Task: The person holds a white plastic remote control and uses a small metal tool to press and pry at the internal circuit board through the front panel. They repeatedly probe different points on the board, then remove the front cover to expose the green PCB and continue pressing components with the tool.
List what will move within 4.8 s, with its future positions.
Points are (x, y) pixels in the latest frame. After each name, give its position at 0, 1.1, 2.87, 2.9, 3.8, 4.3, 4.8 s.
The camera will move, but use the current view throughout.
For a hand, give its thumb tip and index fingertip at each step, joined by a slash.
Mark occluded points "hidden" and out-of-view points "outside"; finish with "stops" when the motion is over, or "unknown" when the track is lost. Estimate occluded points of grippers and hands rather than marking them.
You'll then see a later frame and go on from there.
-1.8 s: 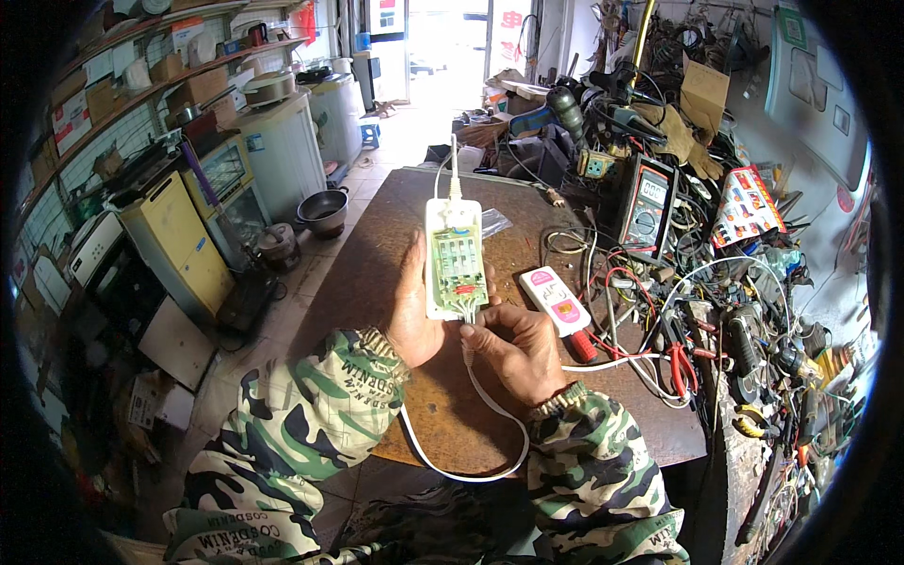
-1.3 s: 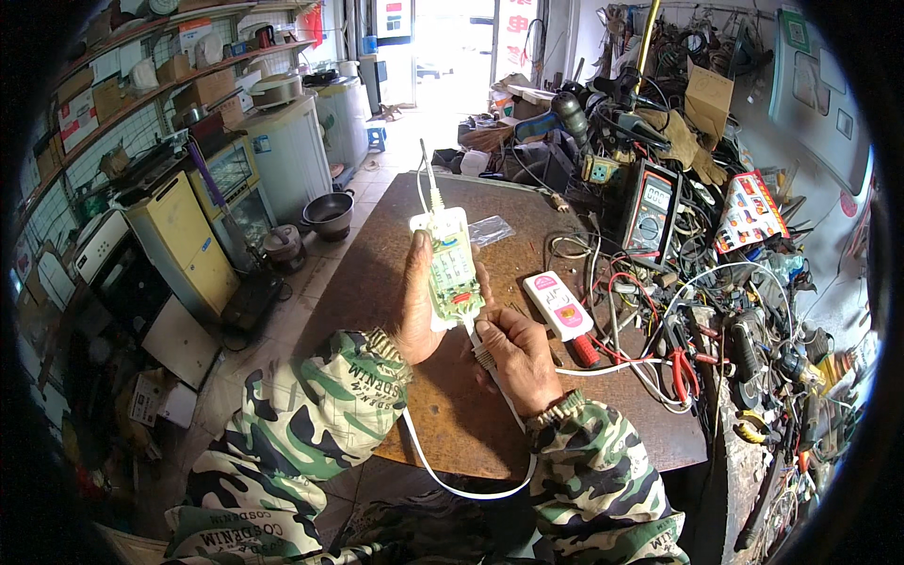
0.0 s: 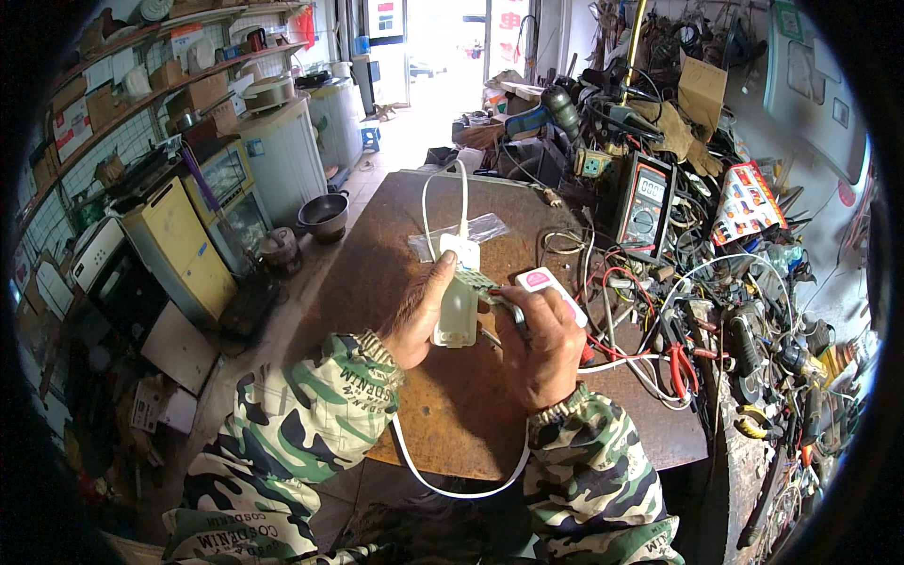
white plastic controller casing: (456, 299) (467, 346) (464, 296) (466, 295) (504, 271) (493, 296) (509, 305)
green circuit board with white cable: (477, 282) (494, 287) (457, 289) (458, 290) (491, 278) (488, 268) (475, 278)
left hand: (445, 253)/(478, 272) (486, 304)/(488, 310) (468, 299)/(473, 272) (467, 298)/(472, 270) (483, 311)/(474, 260) (459, 272)/(465, 267) (449, 262)/(463, 278)
right hand: (505, 313)/(509, 292) (490, 253)/(492, 254) (510, 277)/(498, 307) (514, 271)/(499, 301) (523, 267)/(511, 262) (519, 267)/(510, 268) (526, 263)/(511, 272)

